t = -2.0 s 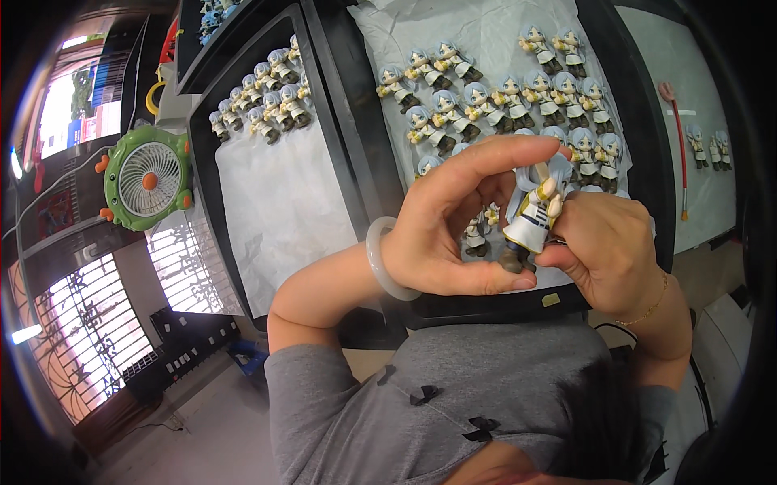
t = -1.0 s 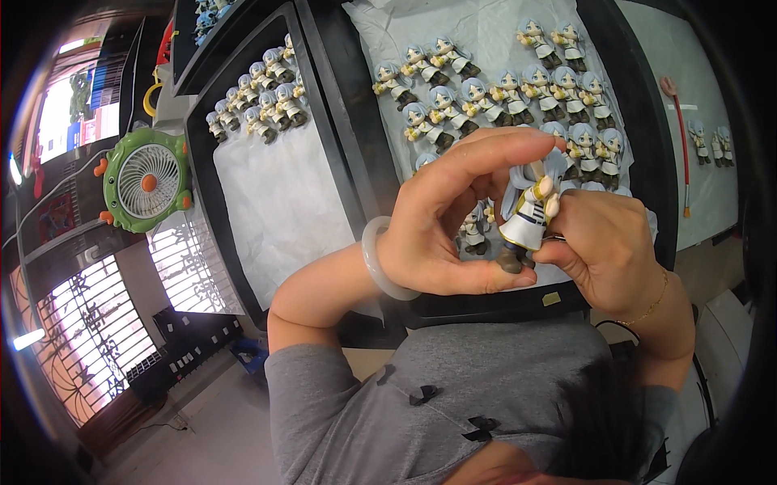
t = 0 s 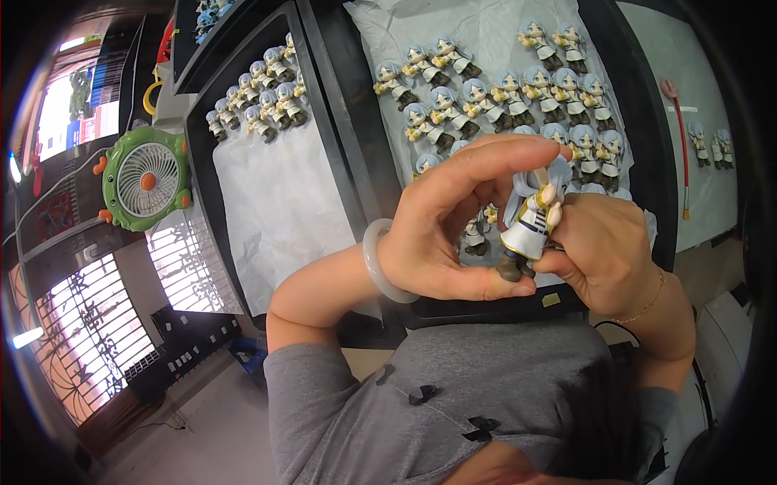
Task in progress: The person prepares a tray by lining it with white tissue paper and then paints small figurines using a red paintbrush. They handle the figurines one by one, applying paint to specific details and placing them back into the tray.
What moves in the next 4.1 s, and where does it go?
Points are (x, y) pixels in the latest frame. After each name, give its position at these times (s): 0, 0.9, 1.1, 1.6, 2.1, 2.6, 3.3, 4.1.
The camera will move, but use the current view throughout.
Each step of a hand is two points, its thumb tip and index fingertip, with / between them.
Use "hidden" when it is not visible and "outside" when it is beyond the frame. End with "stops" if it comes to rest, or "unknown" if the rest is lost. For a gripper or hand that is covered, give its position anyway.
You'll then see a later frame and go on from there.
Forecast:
left hand: (520, 295)/(543, 142) (517, 291)/(537, 137) (519, 288)/(539, 138) (520, 290)/(536, 137) (519, 299)/(545, 137) (521, 300)/(546, 137) (519, 304)/(547, 141) (524, 289)/(533, 125)
right hand: (520, 265)/(550, 232) (524, 259)/(554, 236) (523, 260)/(557, 238) (525, 268)/(551, 233) (525, 276)/(549, 232) (526, 278)/(552, 231) (523, 285)/(547, 234) (525, 266)/(554, 231)

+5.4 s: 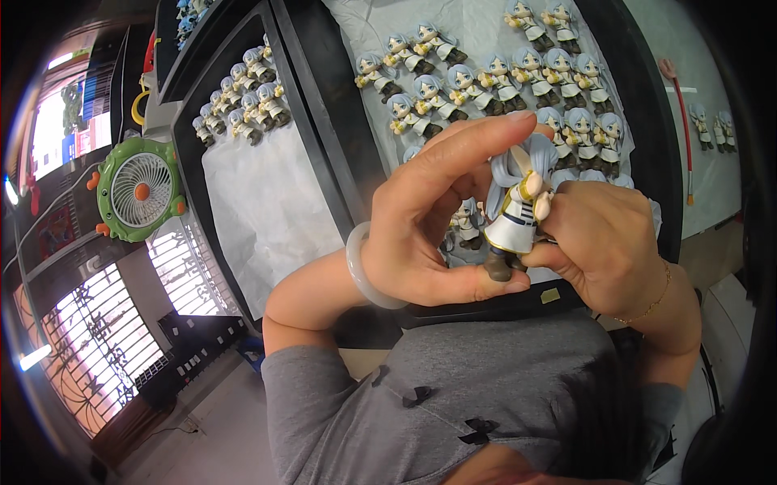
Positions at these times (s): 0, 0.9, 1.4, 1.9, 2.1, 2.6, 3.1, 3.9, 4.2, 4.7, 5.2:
blue-haired figurine in white dress: (518, 206) (519, 208) (516, 206) (519, 204) (518, 204) (516, 199) (519, 203) (524, 201) (486, 174) (494, 176) (526, 178)
red paintbrush: (686, 133) (686, 133) (686, 133) (686, 133) (686, 133) (686, 133) (686, 133) (686, 133) (686, 133) (685, 139) (702, 232)
slim metal hand tool: hidden hidden hidden hidden hidden (544, 231) (545, 236) (544, 237) (640, 193) (691, 164) (654, 252)
left hand: (511, 295)/(511, 102) (511, 293)/(520, 120) (512, 290)/(515, 120) (513, 288)/(512, 115) (514, 288)/(517, 115) (514, 285)/(514, 114) (515, 283)/(517, 114) (510, 288)/(518, 112) (495, 261)/(451, 91) (515, 247)/(471, 100) (531, 244)/(512, 123)
right hand: (518, 262)/(546, 223) (517, 265)/(543, 224) (516, 267)/(541, 223) (517, 260)/(544, 220) (517, 262)/(542, 221) (517, 258)/(543, 220) (519, 258)/(547, 223) (510, 256)/(545, 226) (529, 226)/(565, 193) (690, 163)/(694, 170) (628, 234)/(627, 230)

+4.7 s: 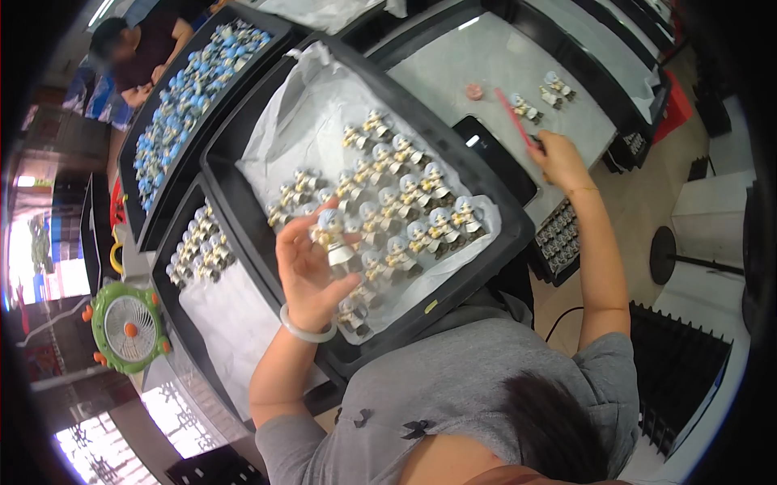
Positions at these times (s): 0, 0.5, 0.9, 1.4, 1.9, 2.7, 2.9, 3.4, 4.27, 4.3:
blue-haired figurine in white dress: (336, 244) (366, 228) (381, 219) (362, 235) (348, 240) (362, 227) (355, 232) (364, 229) stops
red paintbrush: (521, 130) (457, 185) (547, 90) (512, 144) stops
slim metal hand tool: (538, 143) (432, 227) hidden hidden hidden (395, 204) (359, 229) (380, 239) (375, 244) (373, 242)
left hand: (365, 277)/(313, 210) (383, 273)/(329, 213) (392, 265)/(350, 202) (379, 270)/(340, 213) (370, 277)/(333, 219) (372, 269)/(337, 214) (369, 272)/(325, 212) (373, 277)/(319, 208) (375, 284)/(320, 216) (375, 280)/(319, 214)
right hand: (535, 143)/(544, 145) (413, 228)/(403, 227) (542, 118)/(540, 116) (515, 132)/(527, 135) (473, 173)/(495, 172) (412, 209)/(409, 197) (369, 231)/(359, 221) (366, 260)/(383, 235) stops

